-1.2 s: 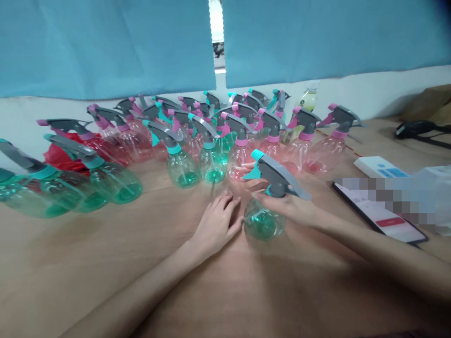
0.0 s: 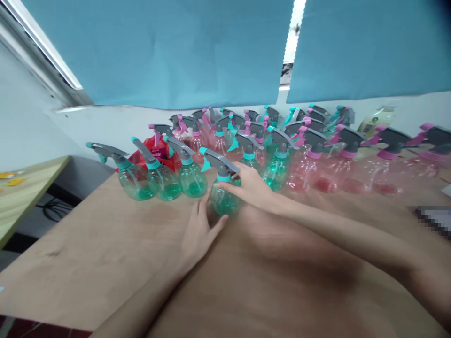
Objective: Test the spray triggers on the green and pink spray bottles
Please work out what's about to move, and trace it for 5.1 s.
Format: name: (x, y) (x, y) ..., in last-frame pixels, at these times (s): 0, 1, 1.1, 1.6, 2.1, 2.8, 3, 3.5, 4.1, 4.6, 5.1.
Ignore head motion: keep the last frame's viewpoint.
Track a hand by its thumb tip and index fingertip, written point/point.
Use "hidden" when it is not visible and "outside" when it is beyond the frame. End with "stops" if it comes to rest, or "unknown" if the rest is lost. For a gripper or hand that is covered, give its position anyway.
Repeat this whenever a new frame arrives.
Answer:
green spray bottle: (224, 189) (219, 170) (220, 171) (220, 165) stops
green spray bottle: (249, 163) (249, 163) (249, 163) (249, 163) (247, 167) (263, 202) (285, 220) (356, 241) (354, 227) (376, 219) (378, 218)
left hand: (224, 215)/(211, 192) (219, 217)/(217, 203) (219, 217)/(216, 204) (220, 217)/(218, 203) (219, 214)/(216, 203) (254, 230)/(238, 197) (290, 248)/(271, 203) (363, 281)/(343, 215) (334, 260)/(330, 210) (300, 237)/(302, 208) (301, 237)/(302, 210)
right hand: (215, 184)/(220, 176) (211, 171)/(217, 154) (213, 177)/(220, 154) (258, 174)/(257, 167) (240, 170)/(252, 153) (256, 209)/(267, 187) (280, 235)/(283, 203) (357, 246)/(333, 204) (366, 213)/(341, 189) (367, 208)/(350, 193) (365, 207)/(360, 199)

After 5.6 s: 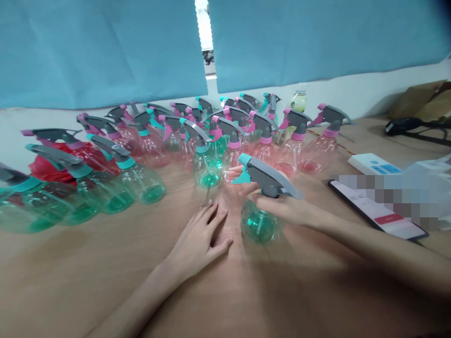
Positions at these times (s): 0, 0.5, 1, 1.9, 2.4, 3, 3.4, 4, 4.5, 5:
right hand: (254, 198)/(230, 177) (253, 199)/(230, 171) (251, 198)/(232, 181) (257, 202)/(237, 194) (256, 200)/(253, 199) (256, 201)/(234, 181) (254, 201)/(233, 181) (256, 203)/(234, 178) (255, 201)/(242, 186) (253, 200)/(231, 175)

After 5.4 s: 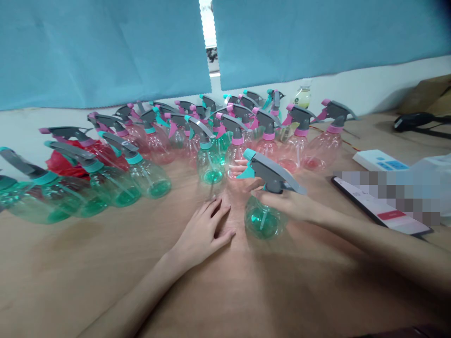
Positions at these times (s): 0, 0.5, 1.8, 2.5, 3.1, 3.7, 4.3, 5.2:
right hand: (260, 195)/(246, 180) (257, 193)/(235, 165) (259, 195)/(238, 172) (257, 194)/(237, 166) (256, 194)/(238, 165) (259, 194)/(237, 168) (256, 194)/(232, 163) (259, 195)/(235, 168)

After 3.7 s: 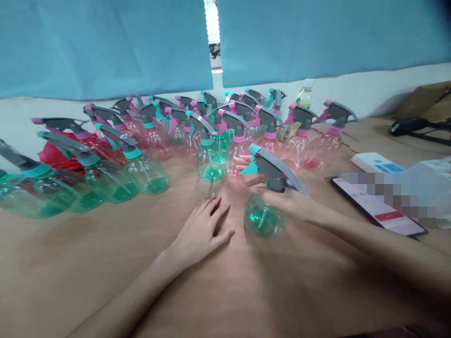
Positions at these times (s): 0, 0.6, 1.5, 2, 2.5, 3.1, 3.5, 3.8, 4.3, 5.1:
green spray bottle: (266, 202) (266, 202) (266, 202) (269, 212) stops
right hand: (260, 192)/(239, 165) (257, 191)/(233, 160) (260, 192)/(237, 165) (261, 204)/(256, 189) (259, 202)/(235, 180) (256, 200)/(236, 182) (255, 200)/(237, 189) (255, 199)/(243, 195) (248, 197)/(233, 179) (249, 197)/(246, 197)

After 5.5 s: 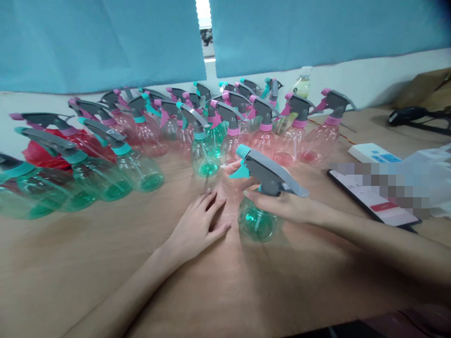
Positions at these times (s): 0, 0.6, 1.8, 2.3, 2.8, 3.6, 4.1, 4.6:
green spray bottle: (261, 205) hidden (263, 207) (263, 204) (243, 202) (171, 169) (171, 163) (170, 158)
left hand: (228, 224)/(226, 200) (229, 223)/(228, 200) (230, 223)/(228, 201) (230, 221)/(227, 202) (206, 229)/(205, 209) (168, 239)/(170, 223) (170, 239)/(172, 222) (185, 225)/(188, 211)

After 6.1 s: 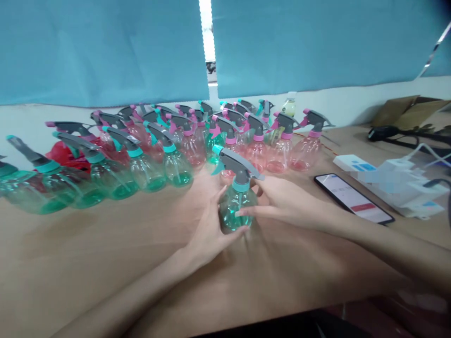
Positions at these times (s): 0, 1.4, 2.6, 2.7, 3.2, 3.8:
green spray bottle: (238, 199) (257, 191) stops
left hand: (247, 228)/(230, 188) (238, 222)/(238, 194) (235, 217)/(236, 199) (235, 218)/(235, 201) (235, 217)/(236, 204) (235, 218)/(235, 204)
right hand: (239, 212)/(243, 194) (249, 183)/(232, 164) (251, 185)/(238, 167) (249, 184)/(236, 166) (249, 183)/(236, 173) (248, 183)/(232, 168)

